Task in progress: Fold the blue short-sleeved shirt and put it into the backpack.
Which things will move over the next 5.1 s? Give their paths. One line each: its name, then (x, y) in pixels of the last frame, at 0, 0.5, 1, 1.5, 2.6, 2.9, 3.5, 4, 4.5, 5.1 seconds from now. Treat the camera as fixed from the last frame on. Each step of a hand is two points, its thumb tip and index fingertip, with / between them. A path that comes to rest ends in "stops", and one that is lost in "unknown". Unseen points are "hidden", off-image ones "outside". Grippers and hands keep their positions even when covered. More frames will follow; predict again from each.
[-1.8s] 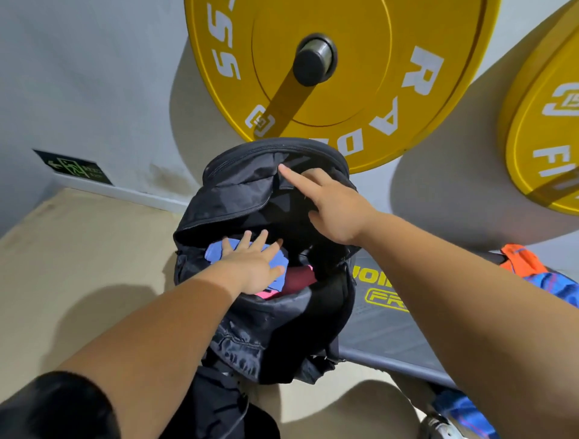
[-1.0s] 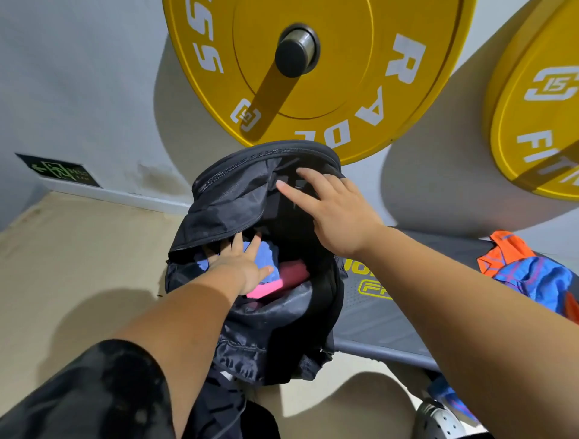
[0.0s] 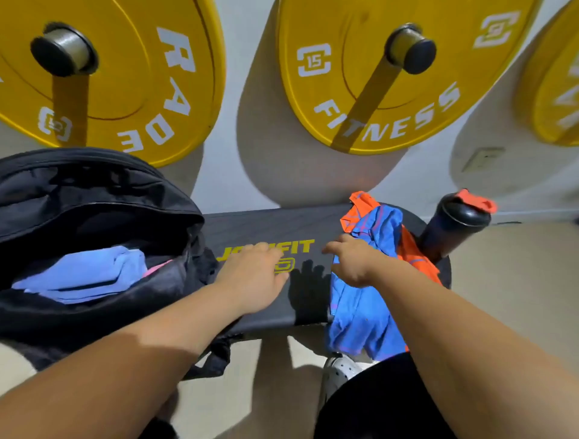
blue short-sleeved shirt: (364, 294) (364, 294) (359, 286) (333, 289) (306, 312) (319, 301) (314, 311) (312, 297) (312, 305) (315, 301)
left hand: (287, 273)/(280, 255) (350, 279)/(342, 259) (331, 261)/(340, 255) (261, 250)/(274, 244) (262, 290)/(262, 289) (261, 281)/(260, 281) (265, 281)/(261, 272) (265, 252)/(256, 254) (257, 256)/(241, 265) (250, 238)/(238, 249)
right hand: (334, 266)/(324, 249) (374, 271)/(371, 250) (379, 238)/(373, 240) (374, 254)/(368, 253) (346, 269)/(350, 272) (409, 248)/(418, 258) (344, 266)/(332, 250) (358, 248)/(367, 247) (387, 271)/(417, 281) (391, 238)/(380, 231)

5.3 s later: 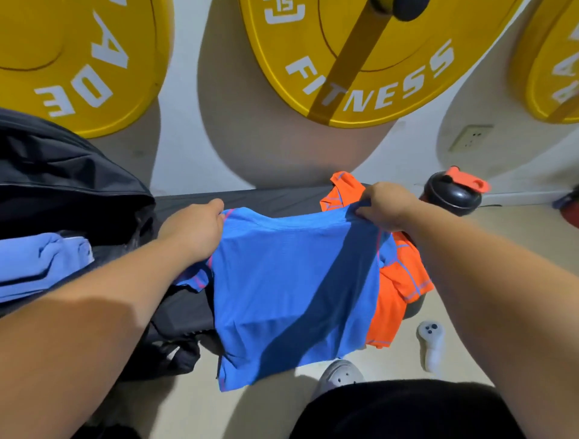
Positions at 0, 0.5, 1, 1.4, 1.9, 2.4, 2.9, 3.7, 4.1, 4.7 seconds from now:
blue short-sleeved shirt: (291, 285) (282, 257) (289, 262) (292, 263) (294, 261) (274, 261) (268, 263) (268, 262) (280, 261) (278, 264)
left hand: (221, 210)/(212, 221) (221, 182)/(220, 183) (283, 225)/(276, 208) (300, 243)/(287, 213) (298, 241)/(284, 212) (244, 231)/(230, 209) (212, 218)/(185, 204) (202, 205)/(199, 203) (265, 202)/(263, 188) (252, 233)/(235, 212)
right hand: (358, 211)/(361, 208) (321, 172)/(332, 177) (341, 198)/(349, 184) (355, 205)/(361, 206) (341, 199)/(340, 197) (283, 232)/(291, 221) (261, 236)/(268, 212) (249, 244)/(254, 217) (266, 240)/(273, 217) (284, 240)/(290, 215)

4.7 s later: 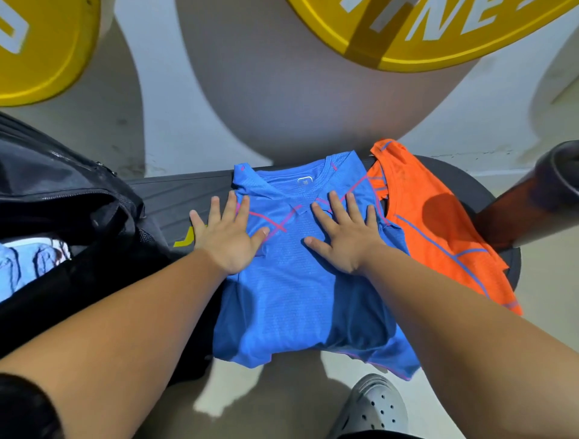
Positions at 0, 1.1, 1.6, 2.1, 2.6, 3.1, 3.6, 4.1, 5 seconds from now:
blue short-sleeved shirt: (299, 267) (313, 288) (314, 295) (318, 296) (315, 295) (319, 324) (317, 318) (310, 250) (307, 246)
left hand: (265, 227)/(245, 198) (236, 396)/(239, 364) (235, 370)/(233, 375) (253, 380)/(242, 393) (262, 390)/(267, 368) outside/(258, 438) (239, 359)/(247, 344) (227, 243)/(228, 229) (250, 241)/(246, 243)
right hand: (306, 237)/(315, 202) (412, 373)/(403, 345) (412, 377)/(411, 369) (419, 389)/(404, 387) (413, 423)/(398, 412) (429, 412)/(409, 406) (450, 353)/(427, 338) (400, 221)/(393, 211) (365, 237)/(367, 220)

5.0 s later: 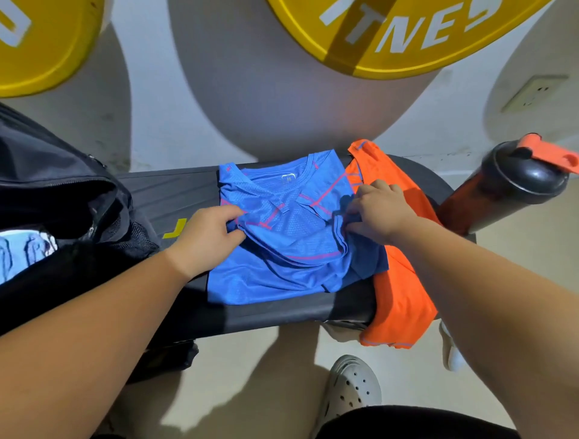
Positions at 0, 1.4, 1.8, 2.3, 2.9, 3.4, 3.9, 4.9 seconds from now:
blue short-sleeved shirt: (291, 235) (287, 225) (290, 258) (291, 275) (289, 273) (286, 251) (286, 269) (277, 276)
left hand: (238, 231)/(235, 233) (243, 282)/(243, 282) (232, 317)/(223, 321) (252, 260)/(249, 244) (254, 228)/(243, 200) (242, 192)/(234, 187) (225, 249)/(234, 243) (251, 278)/(240, 240)
right hand: (344, 227)/(345, 212) (360, 272)/(360, 265) (375, 319)/(374, 309) (327, 255)/(330, 236) (320, 221)/(327, 179) (326, 191)/(336, 185) (346, 251)/(339, 248) (281, 273)/(296, 240)

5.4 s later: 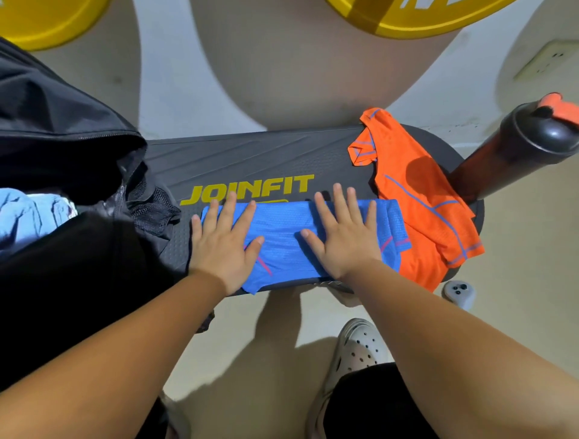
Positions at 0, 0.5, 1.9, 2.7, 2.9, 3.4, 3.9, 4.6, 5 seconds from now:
blue short-sleeved shirt: (291, 243) (288, 242) (374, 250) (339, 240) (340, 242) (343, 243) (301, 241) (290, 243) (293, 223)
left hand: (260, 236)/(249, 202) (254, 234)/(231, 215) (374, 206)/(374, 190) (343, 237)/(308, 207) (345, 248)/(307, 226) (342, 252)/(313, 253) (284, 210)/(275, 190) (281, 233)/(260, 211) (280, 208)/(274, 195)
right hand: (305, 228)/(321, 193) (279, 239)/(294, 204) (398, 196)/(381, 203) (361, 237)/(358, 202) (357, 228)/(352, 197) (351, 230)/(356, 201) (317, 233)/(332, 190) (302, 239)/(289, 194) (309, 204)/(311, 189)

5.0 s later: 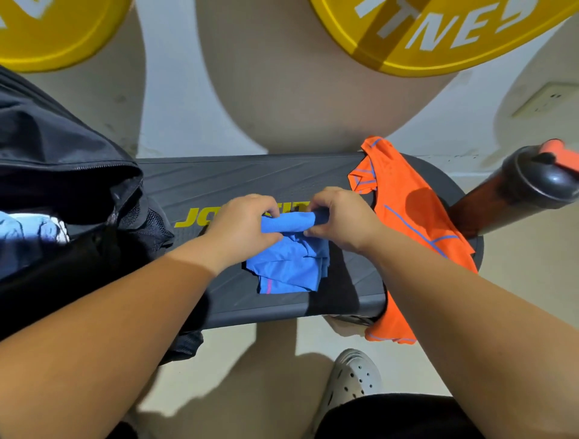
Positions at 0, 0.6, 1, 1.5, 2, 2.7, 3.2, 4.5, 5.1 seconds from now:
blue short-sleeved shirt: (289, 252) (284, 275) (286, 272) (282, 273) (280, 273) outside outside outside outside
black backpack: (68, 222) (68, 222) (68, 222) (68, 222) (68, 222) (68, 222) (97, 239) (109, 229) (58, 233)
left hand: (276, 236)/(272, 222) (279, 261)/(275, 244) (285, 274)/(273, 237) (281, 270)/(270, 236) (266, 261)/(264, 241) outside outside outside outside
right hand: (307, 233)/(309, 217) (293, 300)/(304, 283) (298, 253)/(305, 226) (299, 265)/(303, 237) (303, 255)/(308, 211) (41, 265)/(21, 260) outside outside outside

